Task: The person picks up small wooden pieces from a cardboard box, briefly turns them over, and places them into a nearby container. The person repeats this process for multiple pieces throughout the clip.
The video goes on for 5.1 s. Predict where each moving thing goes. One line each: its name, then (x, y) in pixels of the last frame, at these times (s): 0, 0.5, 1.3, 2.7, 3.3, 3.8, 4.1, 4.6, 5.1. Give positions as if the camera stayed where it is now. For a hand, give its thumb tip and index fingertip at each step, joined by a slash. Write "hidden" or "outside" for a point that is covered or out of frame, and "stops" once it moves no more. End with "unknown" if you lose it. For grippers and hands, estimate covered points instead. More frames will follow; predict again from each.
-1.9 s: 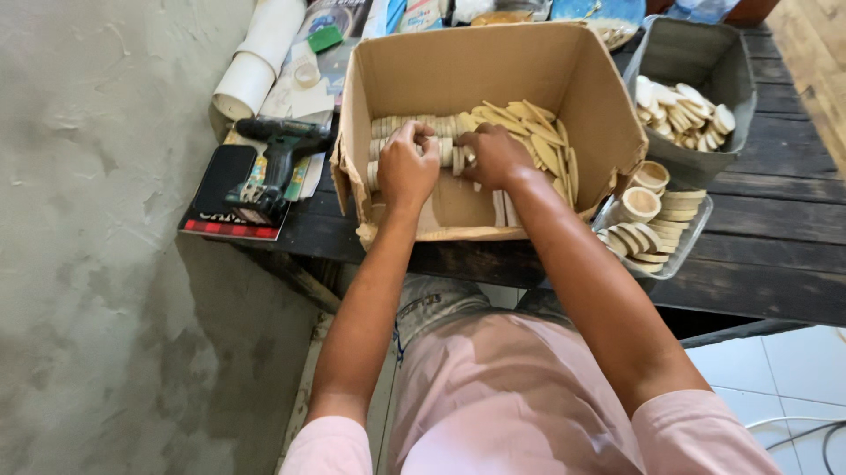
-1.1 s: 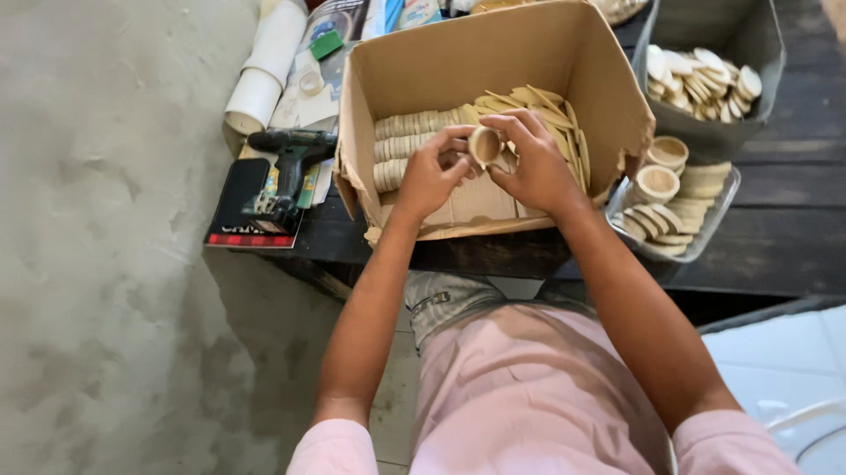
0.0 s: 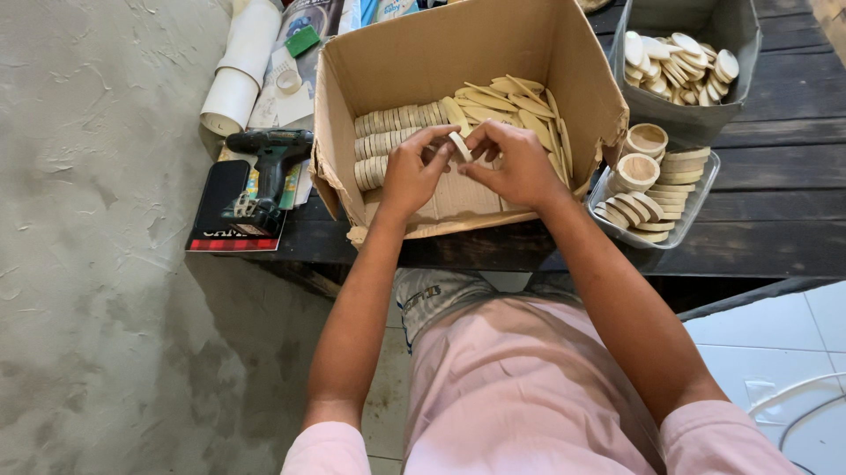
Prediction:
round wooden lid: (460, 146) (460, 148) (464, 142) (467, 138) (680, 133) (641, 164) stops
left hand: (446, 148)/(457, 128) (447, 148)/(462, 125) (446, 158)/(462, 127) (459, 160)/(458, 114) (450, 153)/(458, 118) (448, 154)/(459, 128) (420, 143)/(428, 124) (376, 140)/(383, 126) (395, 145)/(399, 129)
right hand: (461, 165)/(470, 146) (461, 172)/(470, 141) (462, 160)/(483, 137) (469, 158)/(474, 116) (637, 157)/(687, 117) (626, 183)/(654, 154) (626, 159)/(653, 132) (438, 178)/(427, 143) (456, 154)/(458, 147)

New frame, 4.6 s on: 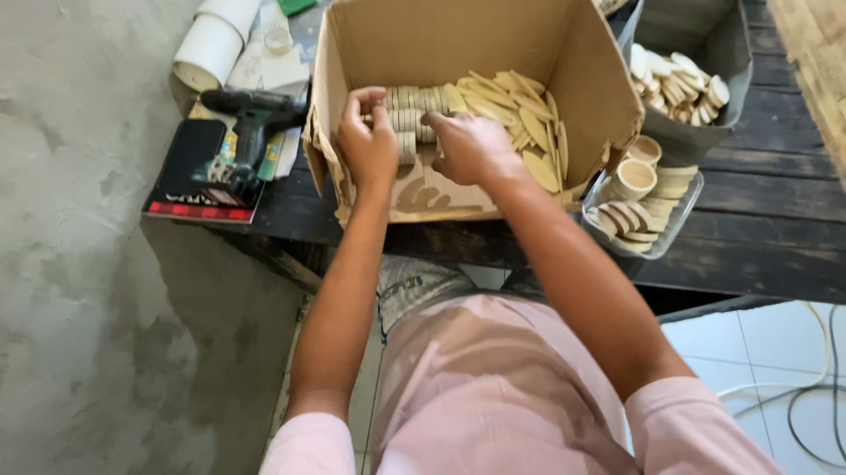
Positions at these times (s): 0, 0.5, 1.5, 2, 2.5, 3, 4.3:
round wooden lid: hidden (455, 129) (462, 128) (466, 130) (472, 131) (464, 132) (470, 140)
left hand: (376, 112)/(385, 98) (396, 121)/(402, 104) (458, 137)/(456, 100) (447, 144)/(467, 101) (464, 153)/(464, 106) (455, 142)/(459, 105) (450, 129)/(463, 130)
right hand: (435, 162)/(427, 125) (454, 140)/(457, 133) (470, 145)/(474, 132) (462, 156)/(473, 125) (466, 153)/(484, 114) (473, 148)/(481, 123) (461, 157)/(481, 131)

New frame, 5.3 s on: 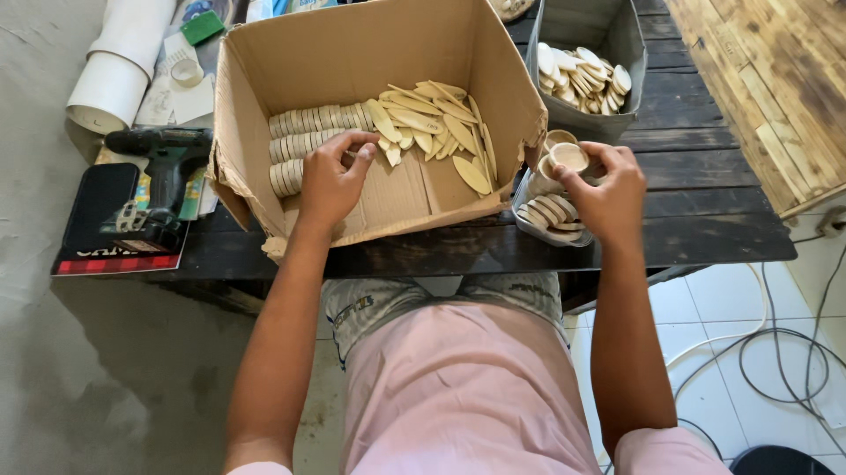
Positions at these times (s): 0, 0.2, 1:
round wooden lid: (568, 158) (573, 137) hidden
left hand: (369, 148)/(377, 138) (370, 149)/(378, 138) (305, 135)/(310, 124)
right hand: (559, 169)/(582, 144) (562, 149)/(587, 130) (545, 120)/(565, 107)

